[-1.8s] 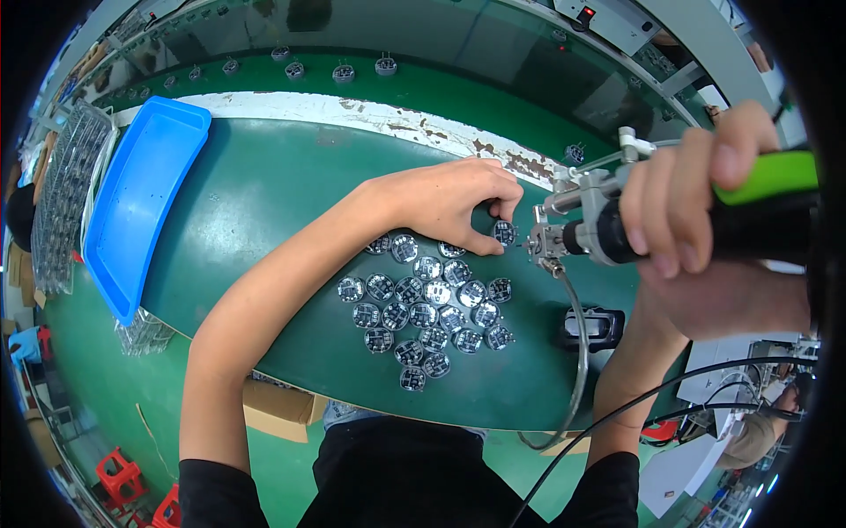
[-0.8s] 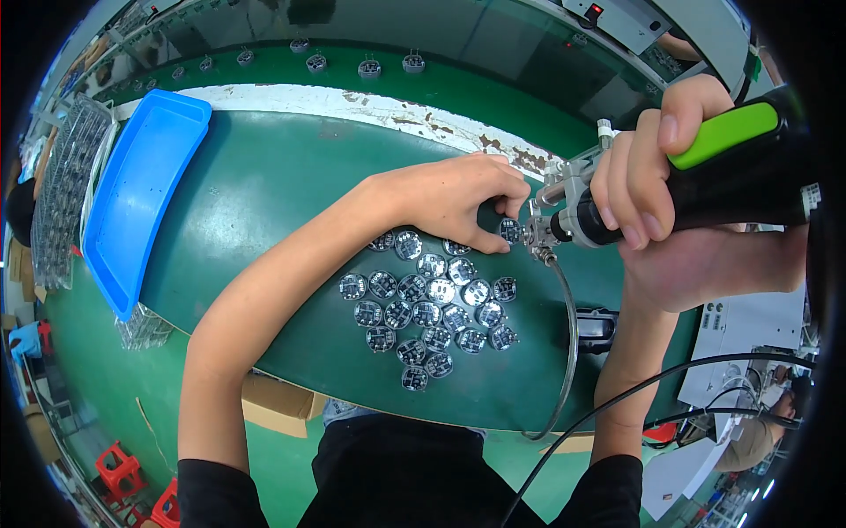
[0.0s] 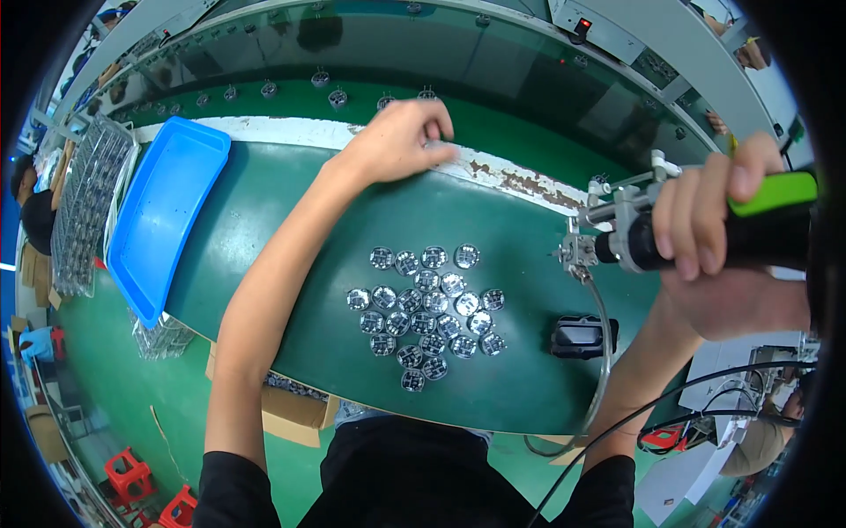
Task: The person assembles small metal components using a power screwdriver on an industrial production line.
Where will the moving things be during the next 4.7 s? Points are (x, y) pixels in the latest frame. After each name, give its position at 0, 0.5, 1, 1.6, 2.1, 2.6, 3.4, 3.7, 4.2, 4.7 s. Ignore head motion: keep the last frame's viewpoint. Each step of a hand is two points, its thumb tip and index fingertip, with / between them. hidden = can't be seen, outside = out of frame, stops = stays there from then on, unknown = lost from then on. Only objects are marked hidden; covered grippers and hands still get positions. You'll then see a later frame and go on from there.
black and green power screwdriver: (707, 232) (707, 211) (661, 204) (609, 180) (595, 170) (629, 217) (610, 211) (611, 208) (694, 227) (690, 230)
small round metal component: (427, 95) (479, 137) (510, 246) (511, 246) (509, 248) (512, 247) (512, 249) (508, 249) (480, 251) (480, 251)
small round metal component: (337, 98) (337, 98) (337, 98) (337, 98) (337, 98) (337, 98) (337, 98) (337, 98) (337, 98) (508, 189)
left hand: (456, 161)/(445, 146) (475, 145)/(470, 126) (498, 271)/(510, 244) (499, 273)/(508, 244) (498, 272)/(503, 243) (499, 271)/(512, 245) (500, 270)/(510, 243) (497, 269)/(502, 240) (457, 147)/(444, 132) (500, 209)/(508, 184)

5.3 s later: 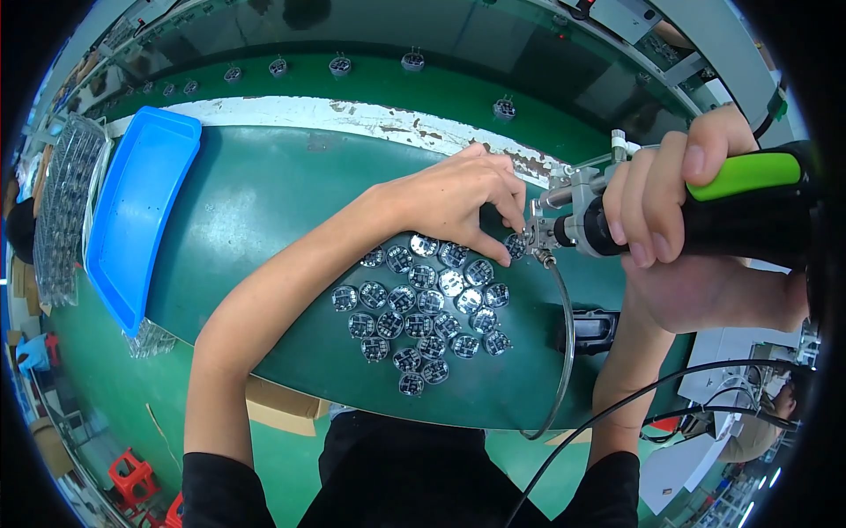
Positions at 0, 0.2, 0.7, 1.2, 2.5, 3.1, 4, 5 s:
black and green power screwdriver: (674, 215) (668, 215) (660, 185) (663, 169) (673, 243) (654, 239) (726, 248) (661, 228)
small round metal component: (517, 246) (513, 245) (509, 245) (511, 252) (495, 255) (494, 250) (481, 264) hidden
small round metal component: (340, 65) (340, 65) (340, 65) (340, 65) (340, 65) (340, 65) (436, 78) (500, 259)
left hand: (498, 266)/(508, 235) (498, 266)/(506, 232) (496, 263)/(497, 233) (496, 261)/(494, 233) (503, 260)/(518, 238) (500, 262)/(514, 238) (451, 90)/(429, 70) (502, 273)/(506, 241)

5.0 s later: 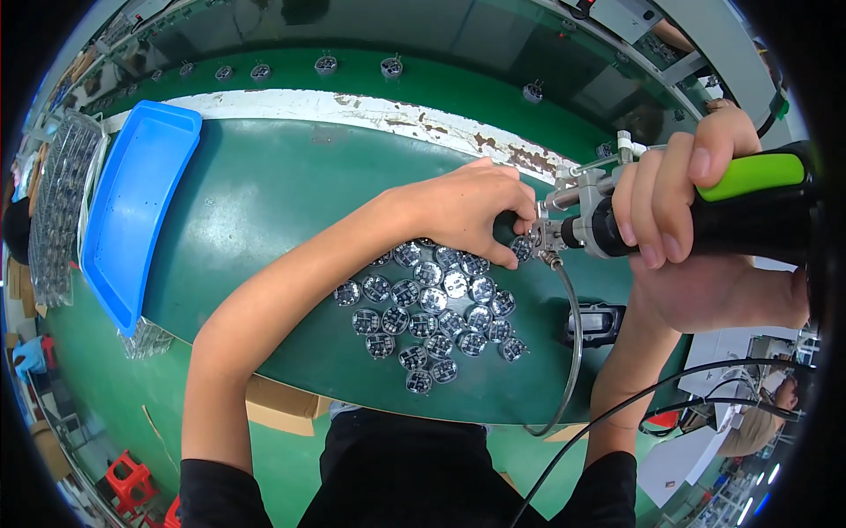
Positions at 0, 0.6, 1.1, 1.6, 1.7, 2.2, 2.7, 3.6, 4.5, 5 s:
black and green power screwdriver: (677, 215) (668, 213) (664, 198) (711, 254) (711, 268) (679, 237) (677, 233) (753, 305) (766, 228) (740, 212)
bunch of round metal components: (428, 314) (428, 314) (428, 314) (428, 314) (428, 314) (428, 314) (428, 314) (428, 314) (382, 294) (215, 360)
left hand: (507, 268)/(511, 236) (508, 268)/(513, 233) (505, 265)/(510, 232) (501, 258)/(512, 231) (501, 257)/(512, 230) (501, 255)/(509, 227) (501, 254)/(509, 226) (505, 256)/(517, 229) (480, 284)/(461, 237) (285, 341)/(256, 320)

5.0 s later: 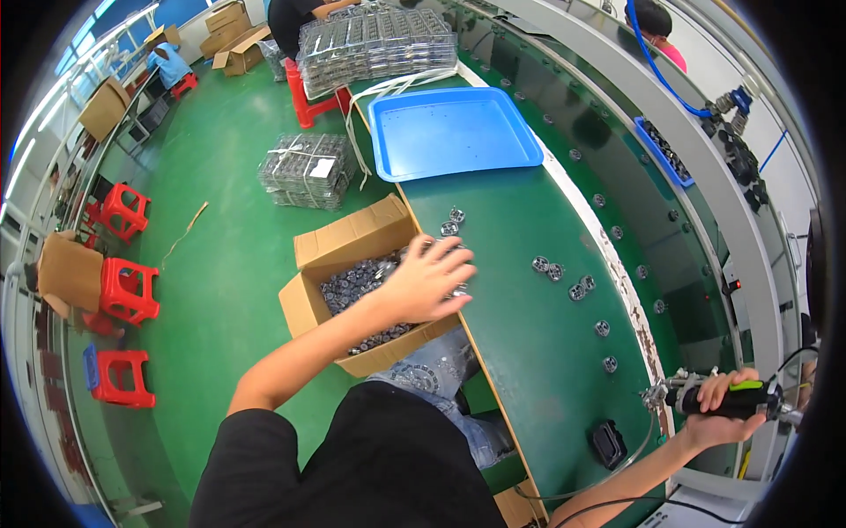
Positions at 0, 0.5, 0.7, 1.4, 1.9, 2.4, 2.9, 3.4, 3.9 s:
black and green power screwdriver: (720, 399) (718, 401) (724, 402) (729, 404) (719, 399) (727, 408) (716, 404) (697, 376) (696, 370)
handful of round metal components: (563, 277) (563, 277) (576, 286) (563, 324) hidden hidden hidden hidden hidden
small round metal component: hidden hidden (624, 223) (624, 223) (624, 223) (624, 223) (639, 355) (632, 362) (629, 364)
left hand: (465, 298)/(468, 271) (506, 260)/(509, 210) (572, 316)/(587, 259) (565, 336)/(570, 320) (422, 249)/(423, 243) (606, 236)/(604, 218) (602, 371)/(616, 364) (595, 385)/(608, 370) (594, 384)/(607, 367)
right hand: (763, 419)/(739, 382) (760, 430)/(732, 384) (760, 432)/(730, 382) (760, 434)/(730, 384) (760, 427)/(734, 383) (758, 445)/(735, 395) (765, 444)/(742, 390) (757, 394)/(725, 356) (753, 385)/(722, 349)

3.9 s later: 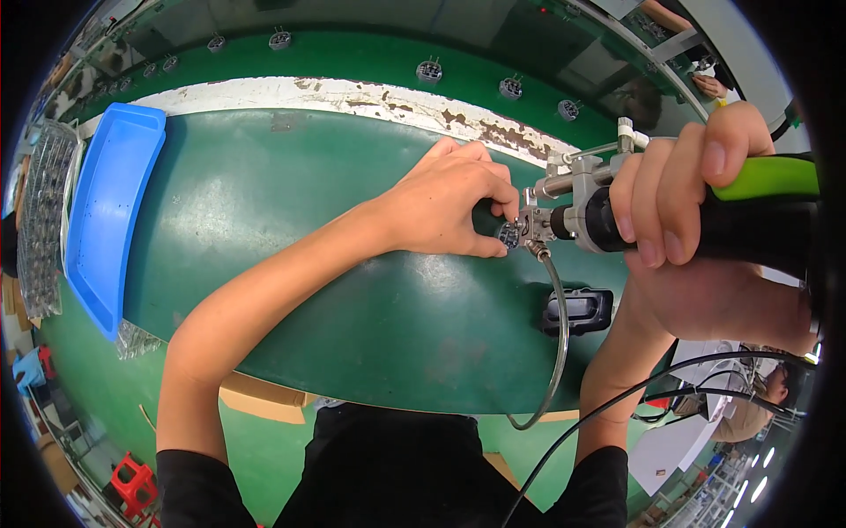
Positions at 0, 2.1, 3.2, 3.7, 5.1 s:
black and green power screwdriver: (681, 215) (672, 224) (736, 251) (741, 273) (663, 192)
small round metal component: (509, 235) (493, 225) (425, 277) stops
small round metal component: (279, 40) (279, 40) (279, 40) (483, 175) (500, 239)
left hand: (493, 253)/(489, 218) (489, 245)/(479, 210) (382, 41)/(341, 26) (477, 195)/(485, 167) (483, 259)/(489, 228)

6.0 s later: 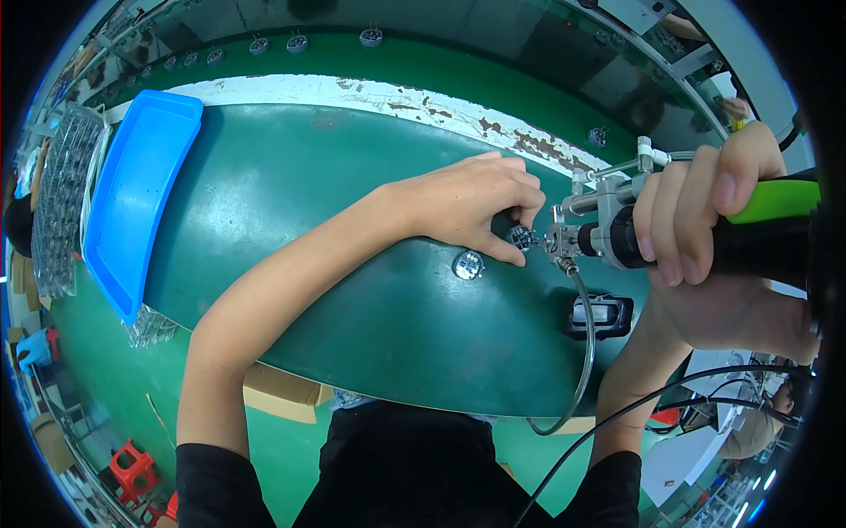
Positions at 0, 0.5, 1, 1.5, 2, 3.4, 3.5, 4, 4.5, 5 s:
black and green power screwdriver: (697, 236) (685, 228) (693, 207) (752, 243) (762, 181) (702, 195) (696, 189) (690, 184) (706, 225) (695, 222)
small round metal component: (522, 238) (522, 236) (524, 236) (472, 256) stops
small round metal component: (371, 37) (371, 37) (371, 37) (371, 37) (412, 38) (543, 262) (543, 262) (554, 261) (543, 251) (540, 248)
left hand: (514, 259)/(510, 224) (515, 259)/(511, 223) (515, 262)/(509, 225) (443, 231)/(463, 196) (428, 49)/(404, 34) (514, 255)/(517, 221) (513, 256)/(514, 221) (513, 257)/(508, 223) (511, 249)/(511, 210) (513, 247)/(511, 207)

